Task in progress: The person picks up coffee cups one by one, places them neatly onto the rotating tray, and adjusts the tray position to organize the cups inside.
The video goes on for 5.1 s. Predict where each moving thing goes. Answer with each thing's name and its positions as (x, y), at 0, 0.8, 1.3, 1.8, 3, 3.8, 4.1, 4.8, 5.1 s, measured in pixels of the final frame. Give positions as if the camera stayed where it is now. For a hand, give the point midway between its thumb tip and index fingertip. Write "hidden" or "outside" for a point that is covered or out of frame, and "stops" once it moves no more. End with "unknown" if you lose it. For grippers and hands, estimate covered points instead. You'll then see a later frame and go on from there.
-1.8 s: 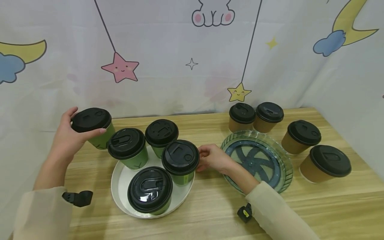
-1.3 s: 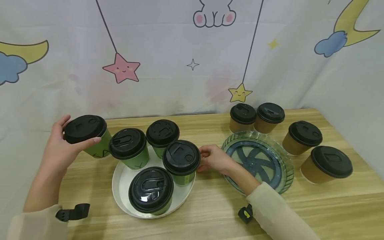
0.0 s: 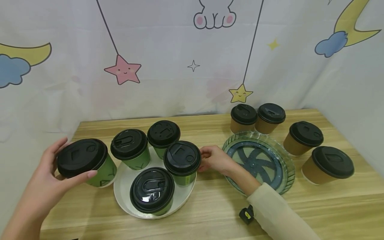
green paper cup with black lid: (87, 162) (99, 175) (109, 180) (112, 180) (115, 180) stops
left hand: (79, 153) (92, 167) (103, 172) (107, 172) (111, 173) (111, 173) stops

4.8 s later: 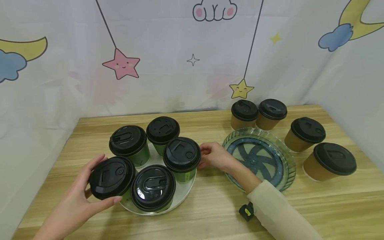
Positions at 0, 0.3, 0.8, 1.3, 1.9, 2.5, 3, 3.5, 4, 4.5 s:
left hand: (111, 172) (111, 171) (107, 172) (93, 166) (94, 160) (150, 144) (198, 136) (225, 142) (228, 147) (222, 149)
right hand: (191, 156) (191, 156) (191, 157) (191, 156) (192, 152) (196, 148) (206, 140) (229, 131) (240, 129) (246, 124)

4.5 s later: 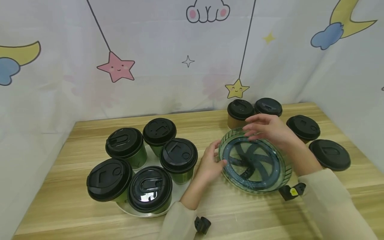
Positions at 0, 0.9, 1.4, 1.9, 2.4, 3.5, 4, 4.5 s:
right hand: (242, 123) (245, 113) (243, 105) (241, 103) (239, 104) (237, 106) unknown

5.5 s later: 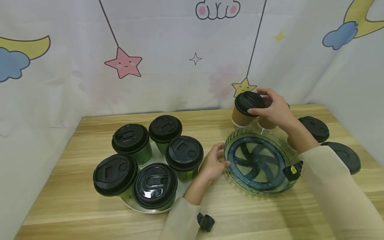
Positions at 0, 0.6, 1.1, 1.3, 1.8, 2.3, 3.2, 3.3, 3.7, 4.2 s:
brown paper cup with black lid: (247, 109) (249, 112) (251, 122) (252, 126) (252, 134) (253, 143) (256, 160) (257, 162) (257, 165) (257, 166)
right hand: (248, 100) (250, 102) (252, 112) (253, 116) (254, 126) (255, 134) (259, 150) (259, 152) (259, 156) (258, 158)

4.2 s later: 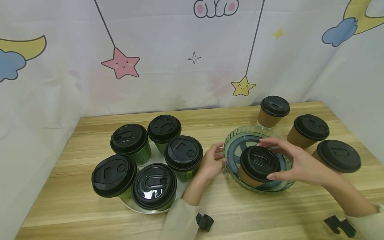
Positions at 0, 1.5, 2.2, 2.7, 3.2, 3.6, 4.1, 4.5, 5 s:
brown paper cup with black lid: (258, 166) (252, 164) (245, 156) (242, 152) (240, 147) (240, 142) (240, 139) (242, 137) (242, 136)
right hand: (259, 157) (277, 144) (280, 140) (281, 141) (282, 140) (282, 140) (283, 139) (282, 138) (285, 123)

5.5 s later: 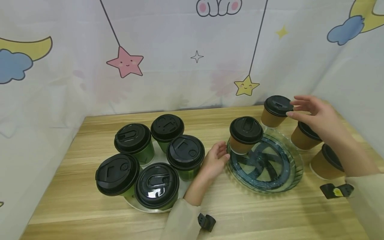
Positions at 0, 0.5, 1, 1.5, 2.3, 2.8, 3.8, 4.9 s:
brown paper cup with black lid: (276, 111) (276, 111) (276, 111) (276, 111) (276, 111) (275, 111) (280, 106) (287, 121)
right hand: (285, 105) (281, 95) (278, 95) (274, 96) (272, 99) (272, 98) (278, 92) (286, 108)

